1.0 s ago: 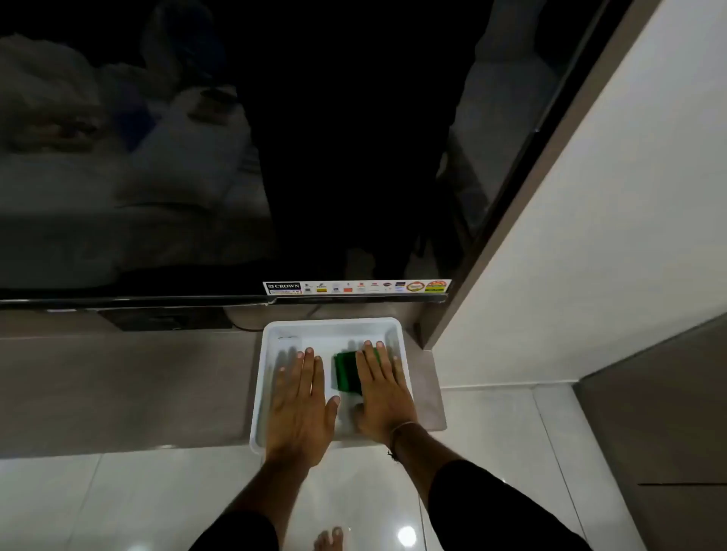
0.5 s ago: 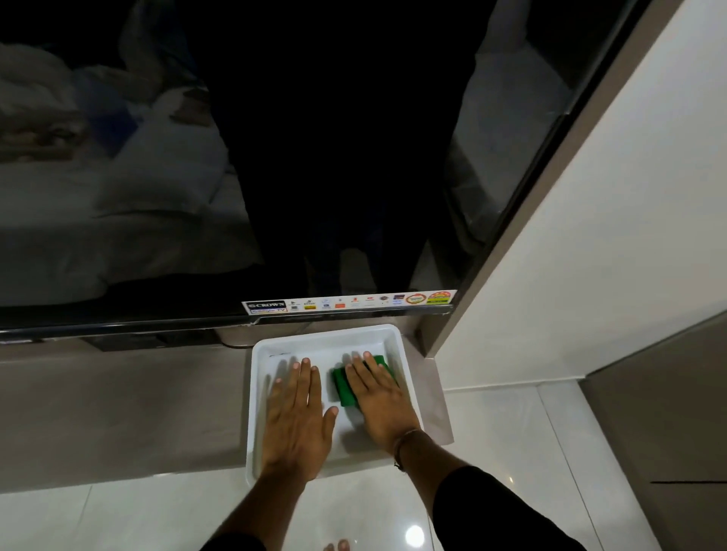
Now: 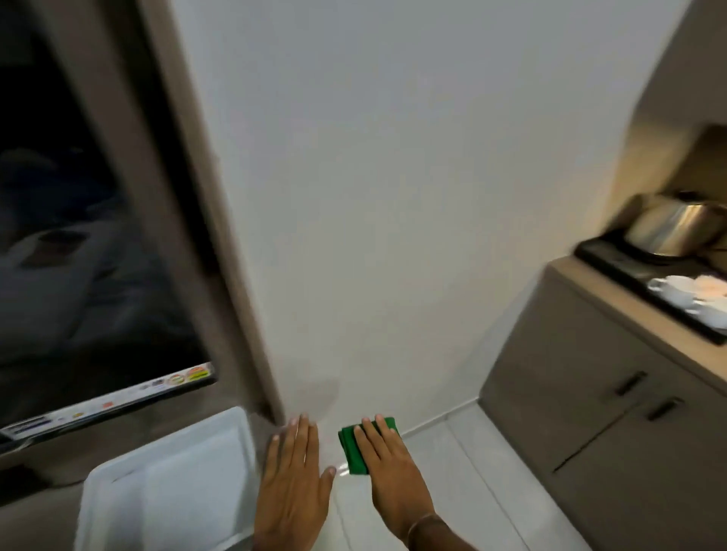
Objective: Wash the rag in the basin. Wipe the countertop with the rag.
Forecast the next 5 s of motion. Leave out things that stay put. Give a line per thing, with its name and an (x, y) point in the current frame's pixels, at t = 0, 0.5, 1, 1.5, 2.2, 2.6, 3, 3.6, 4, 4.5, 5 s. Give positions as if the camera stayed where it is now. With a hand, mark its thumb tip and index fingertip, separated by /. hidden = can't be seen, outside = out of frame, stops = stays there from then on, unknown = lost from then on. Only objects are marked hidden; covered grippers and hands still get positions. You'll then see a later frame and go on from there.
folded green rag: (368, 444) (719, 494) outside outside outside outside outside outside outside outside outside
left hand: (334, 454)/(315, 433) (670, 472)/(616, 442) outside outside stops
right hand: (384, 488)/(358, 434) outside outside outside outside outside outside outside outside outside outside

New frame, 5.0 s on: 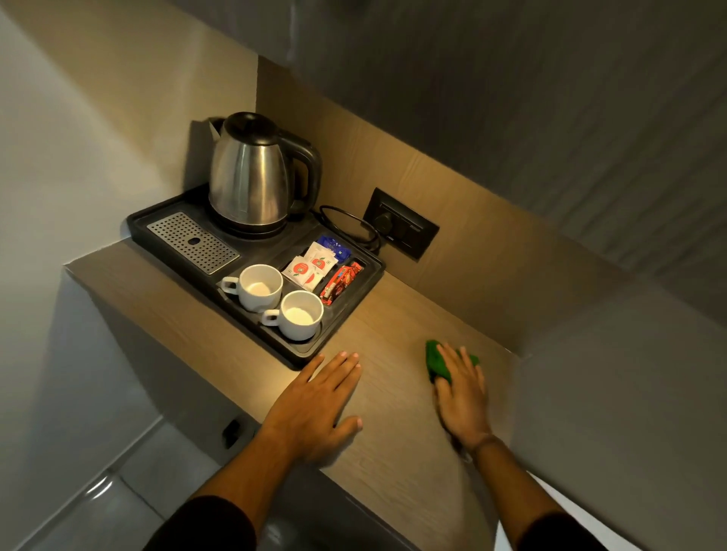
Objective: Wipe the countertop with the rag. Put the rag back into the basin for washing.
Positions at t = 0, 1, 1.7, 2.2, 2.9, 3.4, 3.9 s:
folded green rag: (451, 361) (451, 412) (455, 418) outside hidden hidden hidden
left hand: (364, 416)/(362, 362) (360, 415)/(357, 363) (356, 426)/(351, 369) outside unknown
right hand: (443, 379)/(440, 346) (431, 428)/(441, 387) (450, 442)/(451, 398) outside unknown

